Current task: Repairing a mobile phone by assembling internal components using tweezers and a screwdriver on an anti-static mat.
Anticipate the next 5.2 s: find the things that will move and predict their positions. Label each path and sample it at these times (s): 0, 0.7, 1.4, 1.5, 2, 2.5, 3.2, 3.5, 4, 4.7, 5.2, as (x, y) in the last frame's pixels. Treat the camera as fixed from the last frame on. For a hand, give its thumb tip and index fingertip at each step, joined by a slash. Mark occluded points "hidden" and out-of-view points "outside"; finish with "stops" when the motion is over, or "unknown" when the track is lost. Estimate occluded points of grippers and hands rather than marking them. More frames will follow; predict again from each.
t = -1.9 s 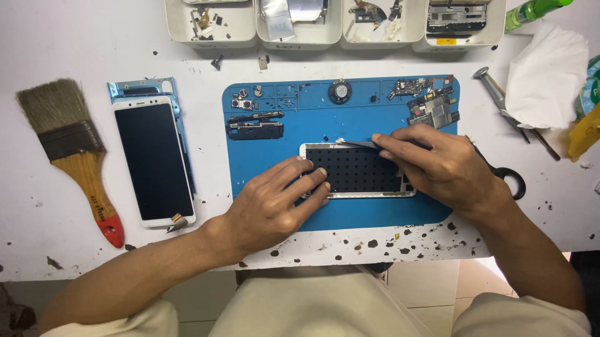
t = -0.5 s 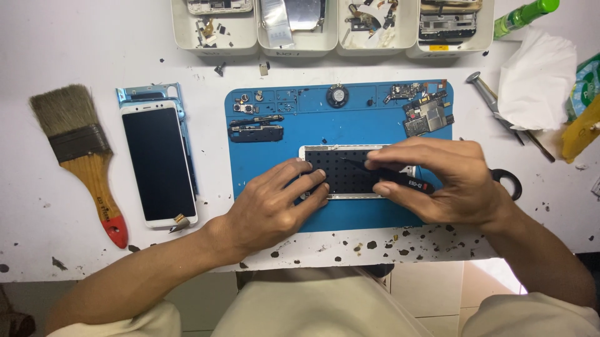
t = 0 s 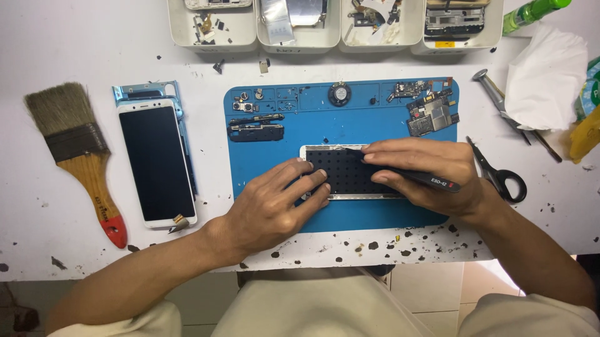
black ESD tweezers: (403, 170) (400, 172) (399, 167) (398, 166) (399, 160) (395, 161) (401, 166) (404, 160) stops
right hand: (371, 171)/(365, 161) (375, 173)/(364, 168) (370, 167)/(362, 161) (372, 167)/(363, 160) (372, 157)/(364, 153) (369, 159)/(362, 154) (373, 161)/(366, 157) (377, 156)/(370, 154) (382, 154)/(375, 153) stops

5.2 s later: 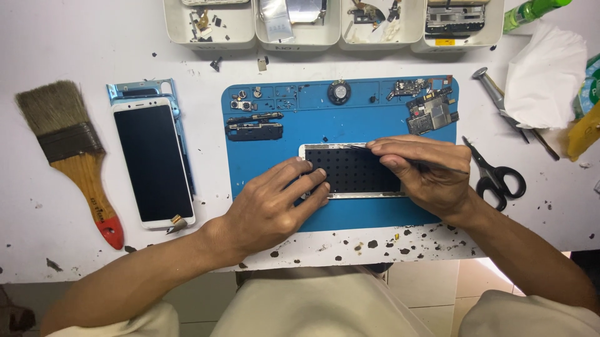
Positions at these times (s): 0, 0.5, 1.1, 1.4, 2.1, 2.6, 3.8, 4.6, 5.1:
black ESD tweezers: (406, 158) (403, 161) (407, 159) (404, 160) (407, 166) (420, 148) (409, 163) (402, 168) (406, 163)
right hand: (382, 153)/(374, 151) (378, 156)/(370, 153) (385, 154)/(376, 152) (380, 155)/(373, 153) (379, 171)/(373, 160) (395, 154)/(384, 142) (376, 156)/(374, 155) (369, 161)/(367, 160) (374, 157)/(374, 155)

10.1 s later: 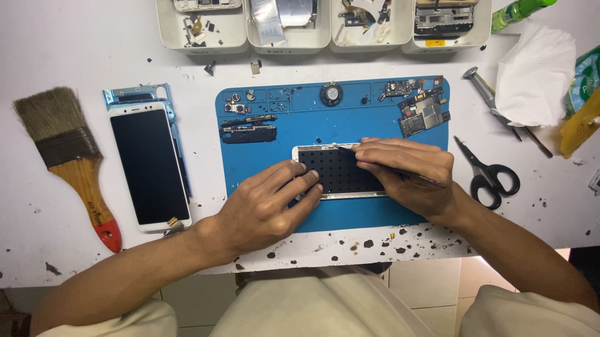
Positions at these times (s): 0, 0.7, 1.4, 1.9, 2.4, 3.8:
black ESD tweezers: (391, 166) (396, 163) (377, 166) (377, 165) (371, 166) (402, 158)
right hand: (360, 157)/(359, 159) (361, 155)/(359, 156) (347, 159)/(343, 159) (347, 157)/(341, 157) (342, 157)/(336, 155) (372, 152)/(367, 150)

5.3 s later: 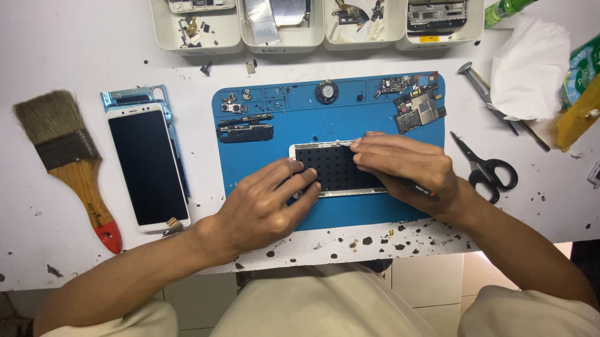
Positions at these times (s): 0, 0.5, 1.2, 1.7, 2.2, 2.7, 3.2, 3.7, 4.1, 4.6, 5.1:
black ESD tweezers: (386, 170) (393, 165) (396, 158) (387, 162) (392, 162) (393, 162) (390, 163) (377, 168) (393, 167) (398, 163) (400, 163)
right hand: (359, 160)/(353, 161) (361, 157)/(357, 158) (362, 153)/(355, 152) (356, 155)/(350, 155) (360, 154)/(354, 153) (361, 158)/(352, 159) (361, 163)/(351, 161) (356, 164)/(341, 163) (370, 165)/(355, 163) (369, 160)/(357, 160) (379, 163)/(362, 162)

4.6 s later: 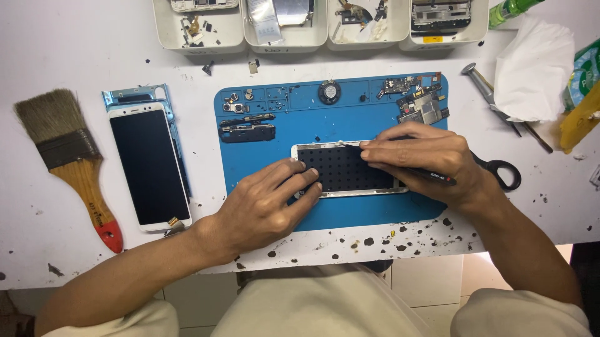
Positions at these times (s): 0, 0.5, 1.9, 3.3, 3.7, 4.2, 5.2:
black ESD tweezers: (400, 163) (403, 164) (405, 151) (363, 177) (354, 176) (339, 171) (499, 132)
left hand: (311, 193)/(319, 188) (312, 192)/(319, 188) (311, 192)/(320, 188) (313, 194)/(319, 193) (312, 194)/(318, 193) (312, 193)/(319, 193) (277, 165)/(256, 167)
right hand: (372, 160)/(359, 160) (381, 163)/(364, 162) (372, 147)/(364, 143) (347, 188)/(334, 175) (335, 194)/(326, 170) (325, 188)/(320, 164) (512, 144)/(459, 93)

